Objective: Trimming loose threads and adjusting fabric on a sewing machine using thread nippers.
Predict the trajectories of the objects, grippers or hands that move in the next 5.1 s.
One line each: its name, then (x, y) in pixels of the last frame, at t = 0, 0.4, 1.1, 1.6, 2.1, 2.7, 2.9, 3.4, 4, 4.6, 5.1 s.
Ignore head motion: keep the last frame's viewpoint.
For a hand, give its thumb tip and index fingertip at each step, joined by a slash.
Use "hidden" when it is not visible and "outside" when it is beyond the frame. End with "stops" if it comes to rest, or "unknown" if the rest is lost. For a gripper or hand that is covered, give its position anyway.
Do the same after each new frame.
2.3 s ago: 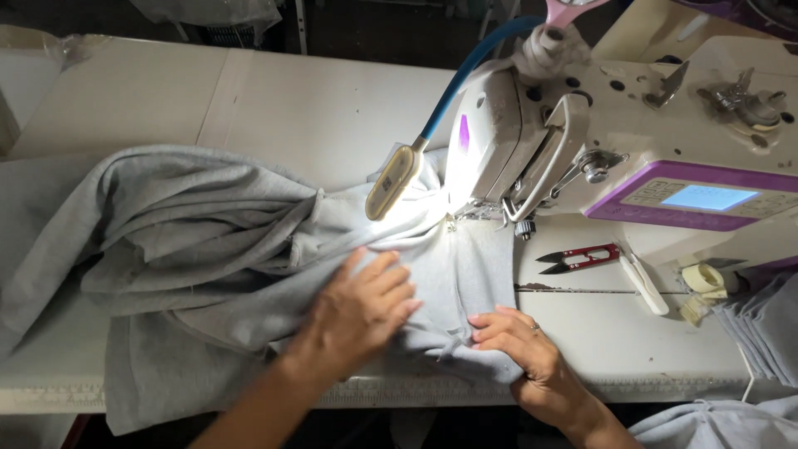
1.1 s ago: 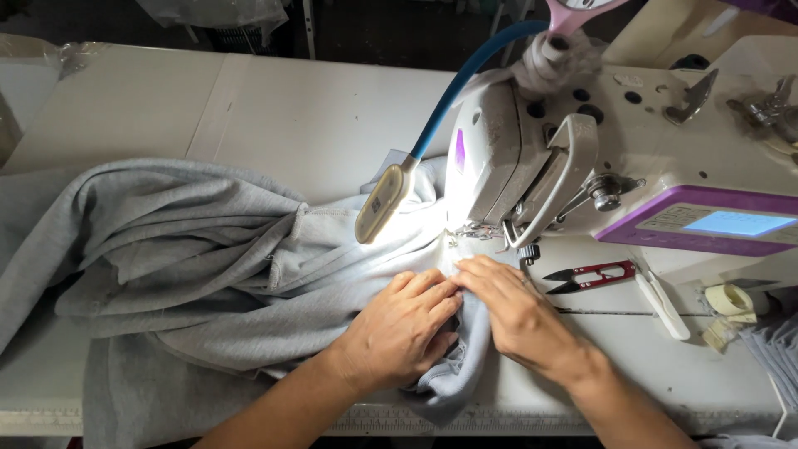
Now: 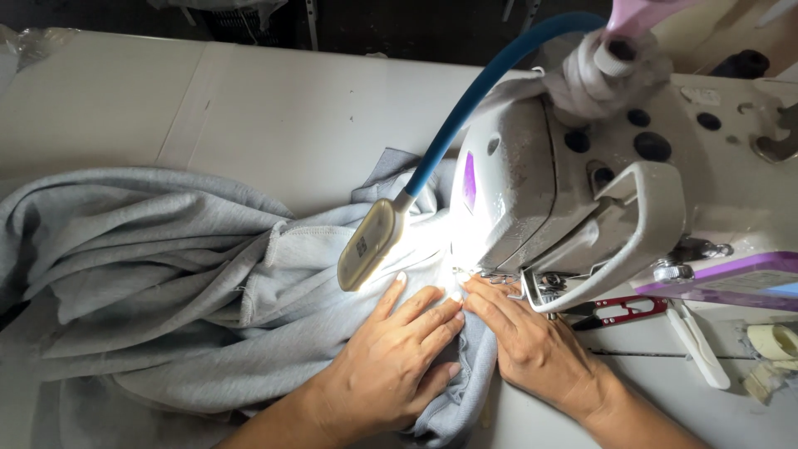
light gray sweatshirt garment: (237, 297) (239, 297) (242, 288) (243, 283) (245, 310) (244, 302) (243, 302) (246, 303) (249, 300) (250, 299) (254, 289)
left hand: (458, 373)/(463, 320) (458, 365)/(462, 312) (461, 347)/(464, 303) (457, 403)/(452, 362) outside/(473, 419) (407, 380)/(452, 363) (413, 389)/(441, 361) (411, 380)/(450, 352) (461, 378)/(464, 345) (452, 370)/(463, 337) (451, 358)/(461, 326)
right hand: (505, 315)/(465, 298) (513, 315)/(466, 300) (515, 307)/(470, 294) (539, 370)/(475, 332) (523, 444)/(473, 407) (534, 431)/(483, 416) (528, 426)/(481, 418) (509, 443)/(475, 409) (489, 428)/(464, 398) (495, 431)/(471, 406) (474, 400)/(470, 389)

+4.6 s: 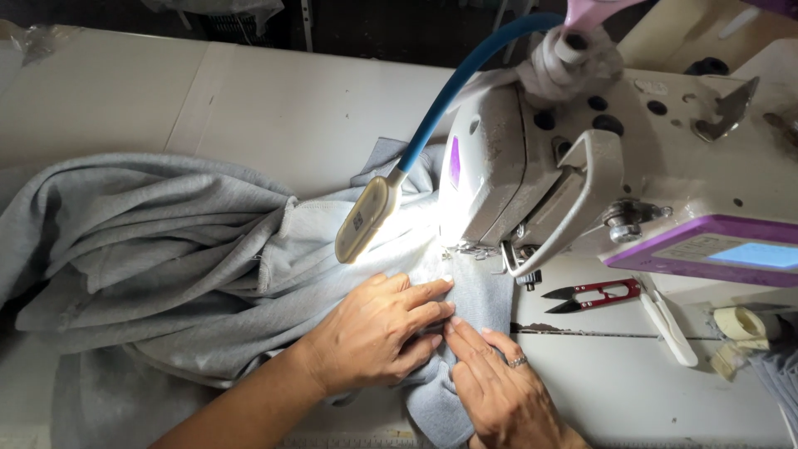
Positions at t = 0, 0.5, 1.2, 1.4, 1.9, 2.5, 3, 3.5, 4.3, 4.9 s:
light gray sweatshirt garment: (253, 273) (256, 265) (259, 254) (260, 253) (258, 245) (257, 234) (260, 227) (255, 237) (251, 270) (249, 264)
left hand: (441, 341)/(452, 312) (440, 331)/(450, 301) (442, 310)/(452, 284) (442, 309)/(451, 283) (437, 291)/(438, 282) (421, 271)/(434, 261) (416, 253)/(417, 256) (418, 324)/(424, 304) (458, 413)/(436, 356) (444, 338)/(445, 287)
right hand: (480, 393)/(459, 375) (462, 366)/(458, 361) (486, 375)/(458, 334) (483, 368)/(456, 331) (481, 343)/(456, 314) (487, 329)/(457, 302) (478, 301)/(460, 293) (488, 313)/(452, 289) (484, 432)/(442, 344) (476, 401)/(449, 341)

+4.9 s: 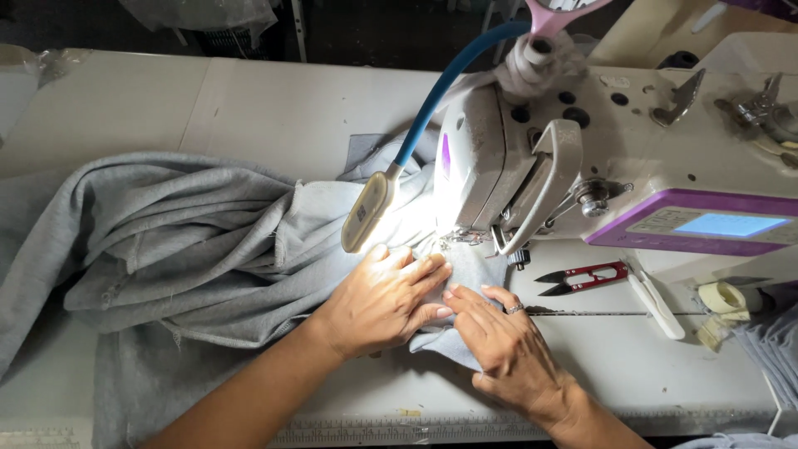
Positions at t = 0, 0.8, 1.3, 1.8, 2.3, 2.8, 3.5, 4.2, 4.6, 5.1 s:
light gray sweatshirt garment: (268, 254) (276, 243) (277, 240) (279, 231) (280, 221) (279, 228) (286, 253) (289, 245) stops
left hand: (450, 313)/(450, 267) (449, 296)/(452, 265) (447, 288)/(448, 260) (439, 261)/(440, 256) (435, 245)/(434, 243) (436, 297)/(422, 273) (437, 342)/(452, 301) (457, 335)/(457, 279) (458, 334)/(458, 275) (457, 328)/(455, 273)
right hand: (484, 374)/(455, 319) (493, 347)/(466, 322) (495, 328)/(465, 314) (493, 316)/(462, 294) (493, 296)/(461, 274) (493, 296)/(461, 282) (492, 318)/(456, 307) (475, 319)/(458, 308) (483, 314)/(457, 301) (481, 308)/(457, 299)

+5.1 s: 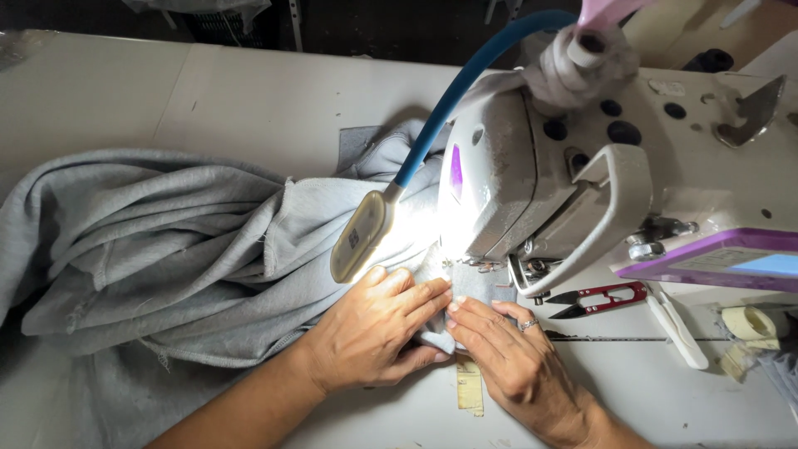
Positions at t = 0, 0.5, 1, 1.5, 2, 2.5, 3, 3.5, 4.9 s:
light gray sweatshirt garment: (261, 261) (264, 254) (262, 243) (257, 235) (264, 241) (262, 235) (264, 229) (265, 234) (260, 236)
left hand: (449, 359)/(448, 296) (451, 342)/(445, 290) (446, 314)/(428, 284) (425, 292)/(424, 281) (418, 312)/(433, 294) (414, 288)/(436, 278) (423, 275)/(433, 268) (425, 282)/(433, 274) (432, 286)/(432, 288)
right hand: (477, 337)/(450, 326) (483, 317)/(452, 311) (474, 301)/(450, 293) (467, 295)/(444, 281) (460, 309)/(445, 289) (457, 305)/(449, 282) (471, 288)/(458, 274) (469, 293)/(460, 278) (457, 301)/(452, 285)

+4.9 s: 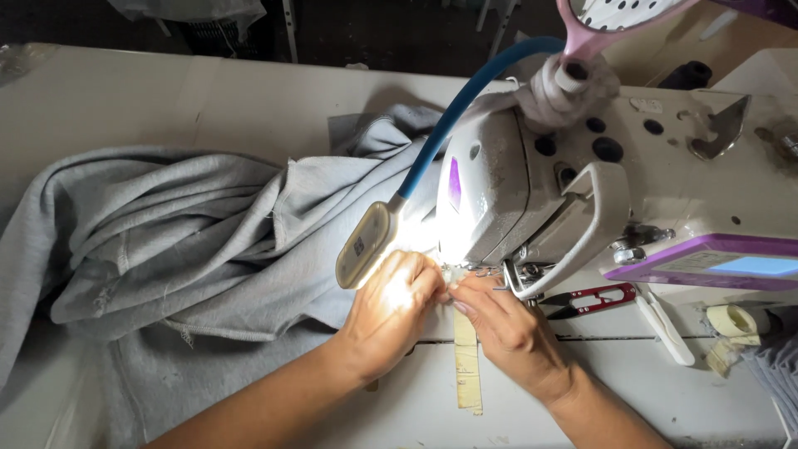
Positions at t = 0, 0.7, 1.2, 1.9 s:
left hand: (436, 290)/(436, 291) (416, 305)/(445, 282) (426, 305)/(444, 283) (429, 302)/(442, 280)
right hand: (461, 304)/(455, 288) (458, 294)/(451, 276) (460, 294)/(453, 277) (476, 295)/(481, 279)

